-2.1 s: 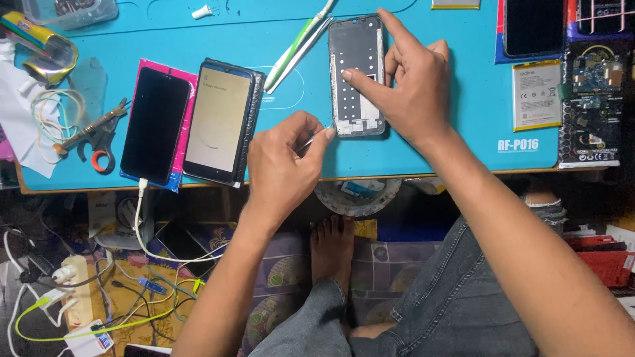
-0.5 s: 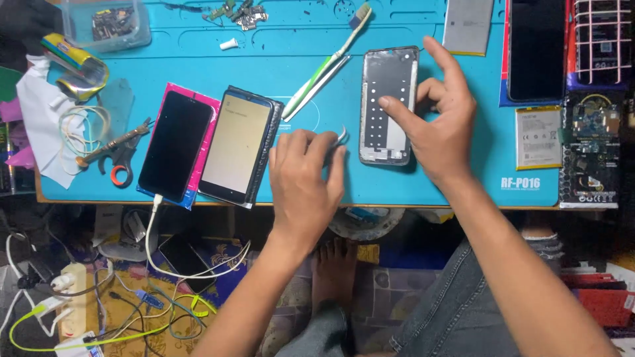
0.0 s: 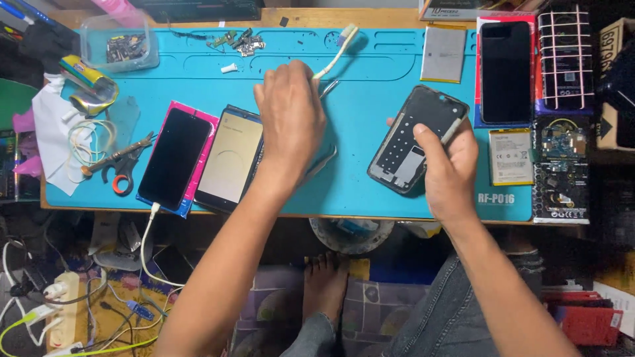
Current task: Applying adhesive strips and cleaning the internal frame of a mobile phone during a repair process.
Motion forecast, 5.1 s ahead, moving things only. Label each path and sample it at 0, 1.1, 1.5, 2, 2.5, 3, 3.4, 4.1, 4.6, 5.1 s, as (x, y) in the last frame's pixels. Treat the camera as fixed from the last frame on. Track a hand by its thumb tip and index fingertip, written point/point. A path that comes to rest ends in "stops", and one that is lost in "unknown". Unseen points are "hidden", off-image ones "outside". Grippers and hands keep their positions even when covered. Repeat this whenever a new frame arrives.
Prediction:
black phone inner frame: (417, 140) (431, 229) (417, 228) (421, 224) (399, 226) (391, 237) (392, 239) (401, 235) (448, 222) (432, 223)
green and white toothbrush: (325, 69) (343, 267) (342, 265) (331, 274) (337, 275) (336, 240) (346, 253) (342, 257) (336, 271) (331, 287)
left hand: (313, 85)/(309, 82) (339, 267)/(352, 246) (340, 267)/(353, 248) (330, 274)/(338, 251) (336, 273)/(348, 252) (337, 238)/(347, 219) (343, 248)/(356, 229) (348, 244)/(359, 228) (338, 271)/(348, 251) (335, 287)/(345, 265)
right hand: (405, 127)/(414, 106) (501, 206)/(430, 171) (491, 203)/(415, 169) (497, 198)/(421, 171) (467, 188)/(392, 175) (441, 194)/(376, 181) (444, 204)/(378, 183) (465, 200)/(392, 183) (542, 216)/(459, 171) (515, 205)/(433, 173)

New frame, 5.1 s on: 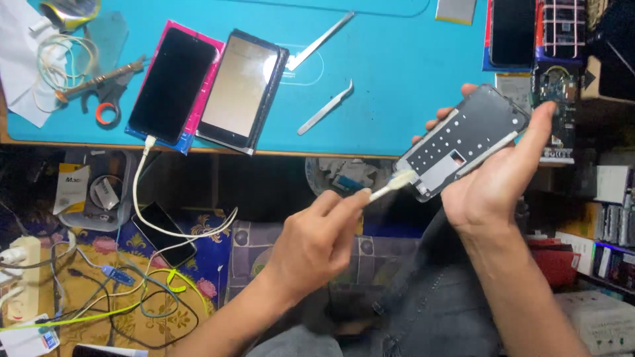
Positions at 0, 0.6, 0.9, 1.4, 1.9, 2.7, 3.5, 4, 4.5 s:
black phone inner frame: (461, 143) (448, 125) (435, 112) (439, 94) (436, 104) (489, 116) (516, 137) (525, 134) (529, 134)
curved metal tweezers: (325, 109) (325, 109) (332, 100) (346, 80) (386, 74) (498, 107) (525, 129) (534, 125) (538, 126)
green and white toothbrush: (369, 198) outside outside outside outside (347, 41) (323, 89) (362, 127) (387, 162)
left hand: (356, 217)/(368, 194) (313, 46)/(331, 14) (345, 76)/(345, 53) (348, 79)/(348, 80) (392, 75)/(392, 82) (331, 55)/(328, 60) (311, 106)/(314, 98) (351, 146)/(354, 135) (372, 175)/(377, 166)
right hand: (553, 110)/(465, 93) (460, 103)/(452, 89) (438, 88)/(450, 73) (446, 65)/(455, 47) (447, 68)/(434, 62) (494, 87)/(490, 78) (522, 109)/(516, 99) (533, 103)/(524, 92) (538, 103)/(530, 93)

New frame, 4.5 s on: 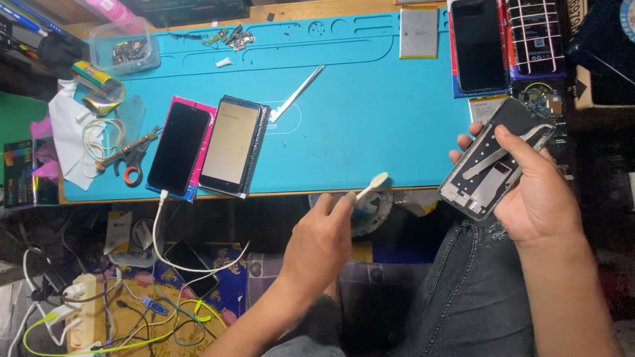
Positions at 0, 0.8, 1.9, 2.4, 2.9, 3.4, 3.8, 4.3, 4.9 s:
black phone inner frame: (495, 160) (488, 157) (448, 156) (408, 144) (384, 121) (372, 120) (352, 145) (354, 145) (392, 124)
curved metal tweezers: (502, 152) (493, 150) (454, 146) (412, 135) (389, 113) (376, 109) (351, 129) (349, 127) (391, 108)
green and white toothbrush: (355, 199) (296, 158) (294, 140) (269, 86) (257, 77) stops
left hand: (347, 211)/(352, 202) (295, 169)/(296, 165) (292, 154)/(294, 138) (255, 104)/(265, 86) (200, 115)/(205, 98) (223, 195)/(206, 169) (335, 165)/(318, 135) (329, 157)/(327, 139) (283, 170)/(270, 154)
right hand: (496, 131)/(491, 120) (488, 129)/(482, 119) (445, 129)/(441, 121) (401, 120)/(400, 110) (375, 102)/(388, 88) (370, 97)/(377, 77) (341, 122)/(347, 107) (338, 125)/(352, 101) (389, 103)/(413, 68)

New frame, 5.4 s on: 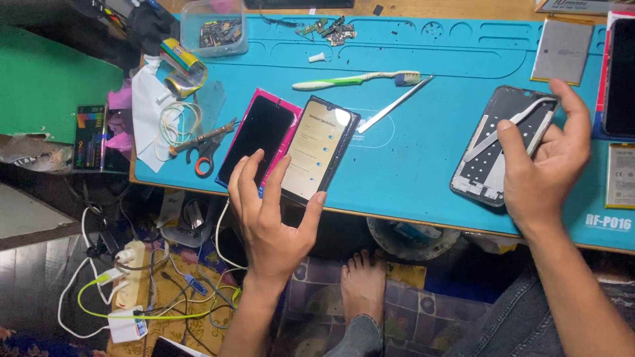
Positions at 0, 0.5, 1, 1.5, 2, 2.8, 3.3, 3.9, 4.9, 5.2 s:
left hand: (319, 192)/(287, 158) (318, 191)/(288, 155) (326, 208)/(306, 175) (332, 211)/(306, 173) (341, 201)/(312, 160) (332, 206)/(308, 167) (338, 207)/(313, 169) (339, 209)/(315, 169) (331, 195)/(308, 159) (313, 197)/(285, 171)
right hand: (505, 122)/(552, 84) (500, 122)/(546, 85) (501, 122)/(544, 85) (502, 121)/(543, 85) stops

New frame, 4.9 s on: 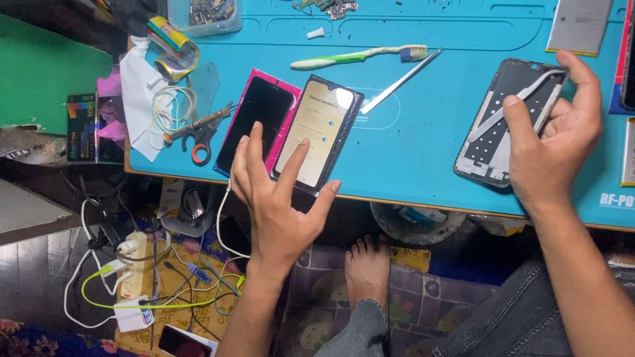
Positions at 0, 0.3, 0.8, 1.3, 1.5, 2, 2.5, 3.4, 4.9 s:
left hand: (334, 182)/(310, 144) (316, 184)/(286, 157) (326, 181)/(296, 147) (323, 185)/(294, 153) (324, 185)/(295, 153) (337, 175)/(305, 132) (328, 196)/(304, 164) (326, 195)/(292, 161) (428, 201)/(418, 170)

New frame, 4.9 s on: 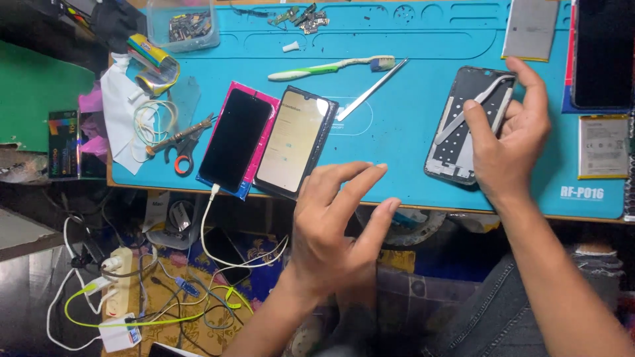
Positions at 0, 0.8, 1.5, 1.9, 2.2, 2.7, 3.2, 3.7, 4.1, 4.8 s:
black phone inner frame: (468, 125) (472, 130) (470, 131) (465, 144) (472, 152) (468, 141) (465, 129) (460, 128) (456, 134) (449, 140)
curved metal tweezers: (472, 107) (480, 111) (478, 111) (457, 131) (460, 126) (464, 117) (468, 108) (465, 110) (459, 114) (443, 111)
left hand: (393, 199)/(382, 170) (495, 88)/(482, 63) (591, 159)/(565, 110) unknown
right hand: (470, 101)/(508, 62) (478, 107)/(514, 66) (480, 106)/(516, 63) (475, 107)/(499, 80) (477, 109)/(510, 74) (482, 110)/(499, 78) (465, 106)/(497, 57) (464, 105)/(493, 63) (456, 112)/(482, 67) (464, 118)/(468, 75)

